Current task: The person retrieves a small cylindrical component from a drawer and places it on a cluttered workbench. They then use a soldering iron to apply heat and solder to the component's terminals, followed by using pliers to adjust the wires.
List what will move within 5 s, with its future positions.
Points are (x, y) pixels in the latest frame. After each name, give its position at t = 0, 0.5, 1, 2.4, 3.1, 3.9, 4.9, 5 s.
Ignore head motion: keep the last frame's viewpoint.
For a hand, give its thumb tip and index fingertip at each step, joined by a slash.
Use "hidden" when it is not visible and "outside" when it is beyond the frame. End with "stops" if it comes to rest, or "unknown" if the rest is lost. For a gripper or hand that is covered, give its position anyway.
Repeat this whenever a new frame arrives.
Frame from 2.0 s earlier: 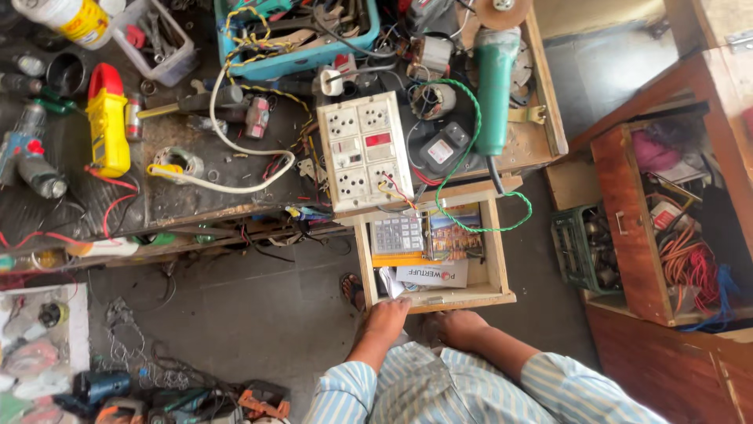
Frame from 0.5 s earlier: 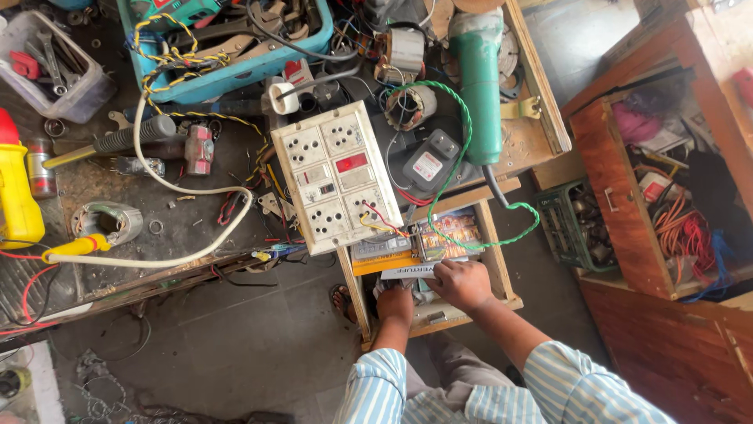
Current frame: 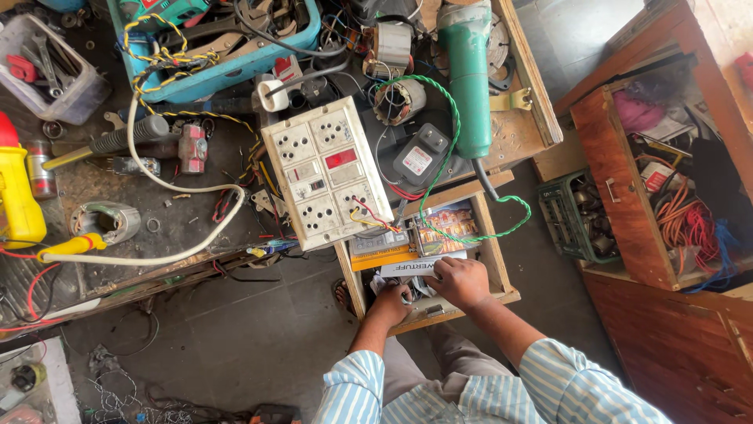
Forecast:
white Powertuff card: (415, 266) (413, 270) (414, 267) (433, 273) hidden hidden hidden hidden
small round white tin: hidden hidden hidden (409, 360) (386, 266) hidden hidden hidden
small purple solder spool: hidden hidden hidden (489, 319) (474, 243) hidden outside outside
left hand: (421, 304)/(416, 293) (407, 294)/(403, 280) (420, 292)/(399, 271) (427, 331)/(434, 337) (387, 249)/(374, 213) (322, 349)/(319, 333) outside outside
right hand: (419, 274)/(437, 272) (416, 280)/(435, 278) (416, 276)/(433, 273) (477, 319)/(477, 313) (461, 237)/(456, 232) (323, 365)/(322, 340) outside outside

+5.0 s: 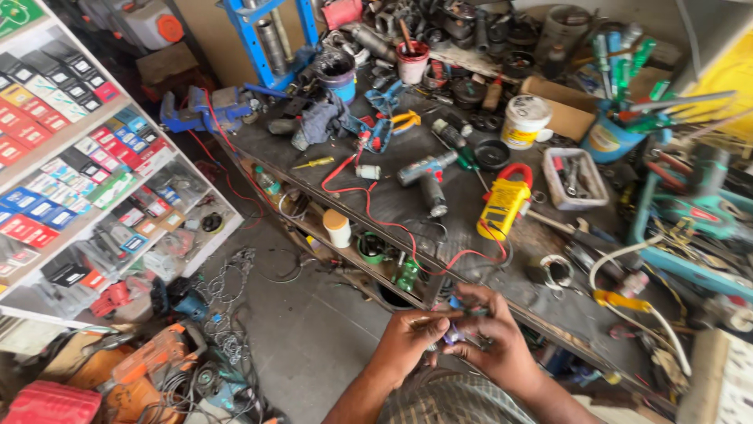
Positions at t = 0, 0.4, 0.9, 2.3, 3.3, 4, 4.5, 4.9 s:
small purple solder spool: (451, 334) (424, 257) (413, 214) hidden hidden hidden hidden hidden
grey and blue cordless drill: (428, 177) (428, 177) (428, 177) (428, 177) (409, 150) (417, 150) (421, 134) (417, 135)
left hand: (448, 324)/(458, 318) (418, 240)/(429, 244) (406, 200)/(418, 205) (444, 239)/(439, 233) (410, 199)/(417, 162) (413, 141)/(420, 143) (415, 147)/(440, 139) (513, 232)/(501, 178)
right hand: (447, 355)/(453, 328) (425, 267)/(426, 251) (405, 220)/(411, 206) (446, 281)/(448, 278) (480, 291)/(479, 291) (456, 273)/(453, 274) (457, 290)/(454, 290) (467, 295)/(465, 295)

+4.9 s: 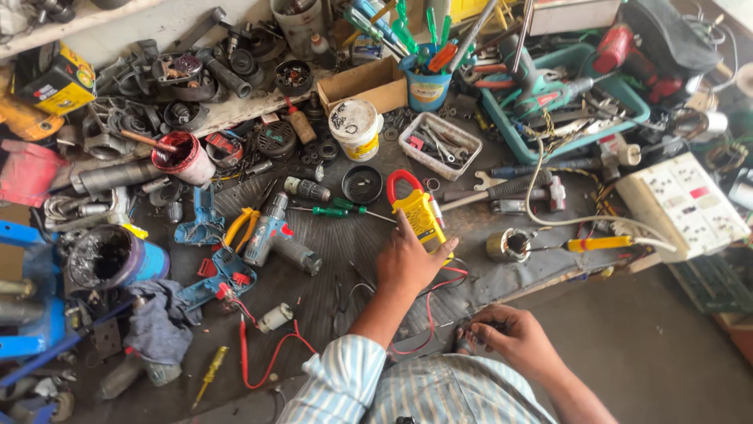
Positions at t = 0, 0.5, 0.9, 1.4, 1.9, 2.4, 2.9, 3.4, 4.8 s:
small purple solder spool: hidden hidden hidden hidden (487, 306) (466, 288) stops
yellow and red clamp meter: (419, 216) (380, 240) (380, 237) (373, 248) stops
left hand: (454, 242)/(394, 204) (391, 277)/(366, 240) (395, 252)/(376, 257) (438, 274)/(422, 266) (397, 296)/(405, 275) (422, 298)/(425, 272) (421, 299)/(427, 281) (400, 303)/(411, 292) (395, 316)/(407, 302)
right hand: (475, 328)/(470, 327) (508, 319)/(502, 319) (515, 322)/(507, 322) (520, 327)/(514, 326) (487, 315)/(476, 295) (539, 348)/(533, 338) (660, 143)/(686, 125) outside/(736, 96) (628, 88)/(641, 73)

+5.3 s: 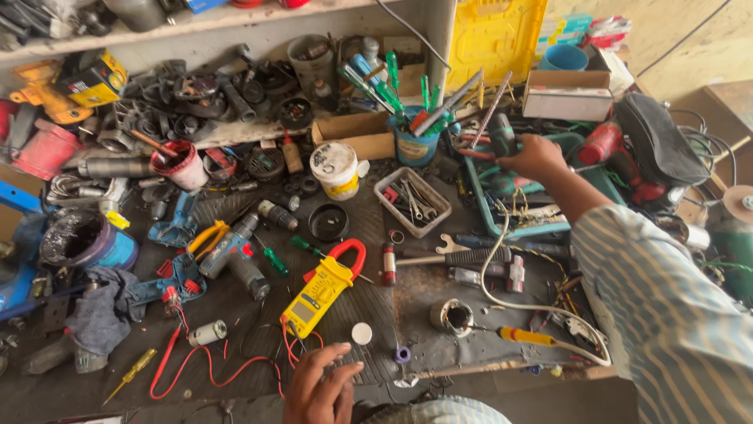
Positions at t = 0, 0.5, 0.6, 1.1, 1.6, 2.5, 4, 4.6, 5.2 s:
green cordless drill: (508, 171) (582, 208) (585, 244) (587, 346) (578, 378) outside (552, 168) (561, 160) (561, 160)
black drill battery pack: (499, 125) (489, 221) (473, 261) (439, 399) outside hidden (377, 369) (413, 324) (425, 326)
left hand: (344, 380)/(354, 366) (441, 338)/(424, 273) (475, 340)/(454, 261) outside/(434, 373) outside/(420, 417) outside (395, 391)/(380, 353) (414, 340)/(408, 309) (362, 350)/(369, 320)
right hand: (477, 164)/(503, 139) (527, 236)/(517, 197) (526, 270)/(504, 236) (522, 399)/(476, 351) outside/(483, 380) outside (572, 114)/(591, 132) (479, 404)/(470, 369) (425, 350)/(436, 323)

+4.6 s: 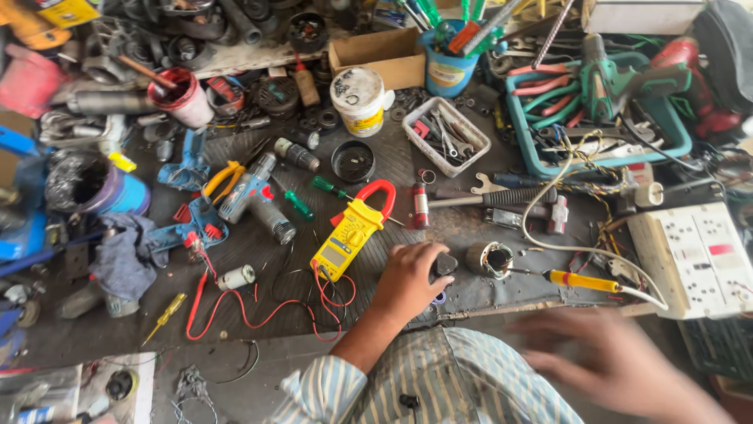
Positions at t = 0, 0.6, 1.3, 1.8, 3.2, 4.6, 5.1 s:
small round white tin: (399, 279) (395, 279) (377, 260) stops
small purple solder spool: (439, 297) (439, 297) (419, 302) (405, 306) hidden hidden (422, 309)
yellow soldering iron: (582, 280) (582, 280) (582, 280) (582, 280) (597, 282) (592, 303) (591, 304)
left hand: (450, 281)/(444, 251) (395, 291)/(402, 263) (424, 301)/(432, 296) (409, 317)/(405, 293) (420, 284)/(421, 277) (423, 282)/(425, 275) (453, 303)/(444, 297)
right hand: (530, 346)/(519, 312) (462, 291)/(474, 265) (453, 279)/(451, 246) (455, 295)/(463, 262) (564, 288)/(575, 267) (581, 308)/(579, 297) (581, 310)/(579, 298)

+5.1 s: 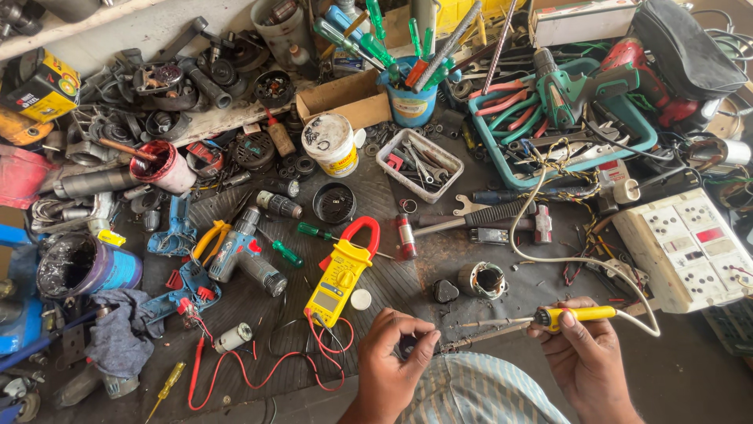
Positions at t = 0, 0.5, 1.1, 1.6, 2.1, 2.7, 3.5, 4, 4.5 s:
small purple solder spool: (407, 345) (411, 353) (413, 354) (413, 355) (416, 356) stops
left hand: (436, 335)/(425, 330) (443, 340)/(433, 333) (443, 340)/(435, 335) (444, 341)/(435, 337) (446, 343)/(437, 338) stops

